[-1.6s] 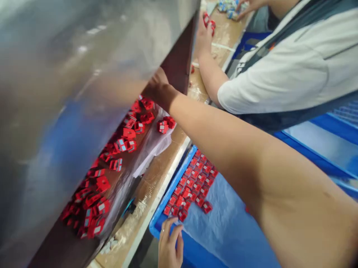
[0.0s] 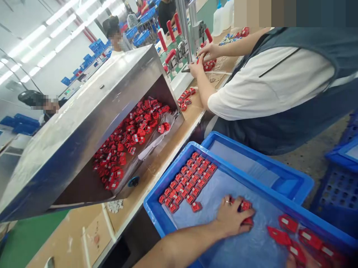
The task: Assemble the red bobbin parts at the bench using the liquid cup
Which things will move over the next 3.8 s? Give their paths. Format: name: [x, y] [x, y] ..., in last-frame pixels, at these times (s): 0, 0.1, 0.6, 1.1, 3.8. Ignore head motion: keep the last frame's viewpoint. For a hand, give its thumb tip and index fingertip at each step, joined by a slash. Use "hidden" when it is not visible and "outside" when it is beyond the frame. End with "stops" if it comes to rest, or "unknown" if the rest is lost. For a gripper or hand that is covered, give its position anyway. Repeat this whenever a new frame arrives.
bunch of red bobbins: [244, 211] [254, 218] [295, 263] [291, 265] hidden
small bunch of red bobbins: [309, 238] [309, 238] [309, 238] [309, 238] [290, 226]
left hand: [255, 231]/[256, 213] [265, 236]/[266, 219] [290, 258]/[288, 245] [285, 262]/[288, 252] [199, 192]/[201, 182]

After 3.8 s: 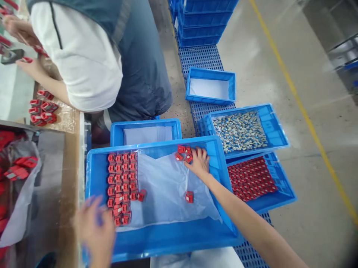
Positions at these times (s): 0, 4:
left hand: [113, 203]/[110, 192] outside
right hand: [185, 161]/[190, 151] outside

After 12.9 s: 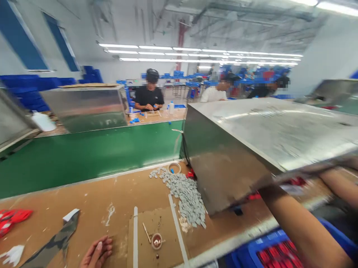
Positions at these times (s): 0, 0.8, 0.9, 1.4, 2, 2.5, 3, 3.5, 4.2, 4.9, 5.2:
cluster of red bobbins: hidden [156, 196] [138, 193] [130, 195] stops
red bobbin: hidden hidden hidden [128, 204] outside [151, 263] [149, 263] [152, 264] [152, 265] [151, 264] [146, 264]
thin applicator stick: [160, 242] [160, 242] [160, 242] [160, 242] [160, 242] [160, 240] [163, 236] [156, 251] [152, 257] [160, 243] [162, 237]

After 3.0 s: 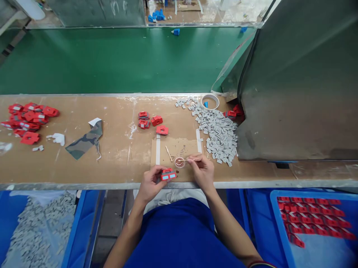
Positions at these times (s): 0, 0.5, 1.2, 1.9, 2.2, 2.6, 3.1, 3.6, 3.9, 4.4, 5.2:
red bobbin: [168, 174] [171, 175] [170, 176] [170, 175] [166, 175] [165, 177] [167, 184] [170, 187] [172, 187] [172, 189] [173, 194]
thin applicator stick: [185, 161] [179, 171] [175, 175] [183, 166] [184, 161] stops
small flat grey insert: hidden hidden hidden hidden hidden [206, 145] [198, 180] [175, 183] [177, 185] [177, 184] [177, 192]
left hand: [170, 178]/[168, 172] [170, 179]/[170, 173] [170, 179]/[170, 173] [170, 180]/[170, 173] [168, 178]/[166, 171] [168, 182]/[167, 173] [170, 191]/[172, 176] [173, 192]/[174, 177] [174, 193]/[174, 179] [174, 192]/[175, 182] [172, 193]/[179, 190]
right hand: [187, 158]/[189, 162] [185, 172]/[187, 176] [176, 174]/[179, 181] [187, 166]/[187, 170] [200, 158]/[197, 154] [209, 150]/[204, 150] [196, 180]/[196, 176] [174, 183]/[175, 185] [178, 182]/[180, 191] [177, 185]/[178, 194] [174, 191]/[179, 196]

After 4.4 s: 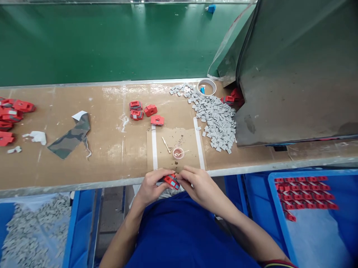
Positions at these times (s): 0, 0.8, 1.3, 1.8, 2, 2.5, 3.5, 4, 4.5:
red bobbin: [172, 182] [173, 187] [178, 181] [177, 182] [177, 185] [175, 185] [181, 190] [273, 180] [329, 145]
red bobbin: [157, 120] [157, 120] [157, 120] [157, 120] [157, 120] [157, 120] [157, 120] [156, 114] [131, 137]
small flat grey insert: [177, 176] [178, 185] [182, 179] [179, 182] [177, 185] [175, 185] [181, 190] hidden hidden
left hand: [174, 185]/[175, 174] [172, 186]/[179, 182] [176, 192]/[176, 181] [172, 187]/[174, 187] [170, 188]/[173, 188] [169, 190]/[170, 191] [180, 197]/[189, 183] [178, 133]/[182, 122] [138, 147]/[132, 132]
right hand: [177, 177]/[179, 186] [174, 183]/[180, 188] [179, 188]/[176, 177] [176, 191]/[175, 179] [176, 192]/[173, 182] [173, 194]/[170, 182] [187, 191]/[187, 196] [284, 183]/[284, 191] [332, 145]/[330, 148]

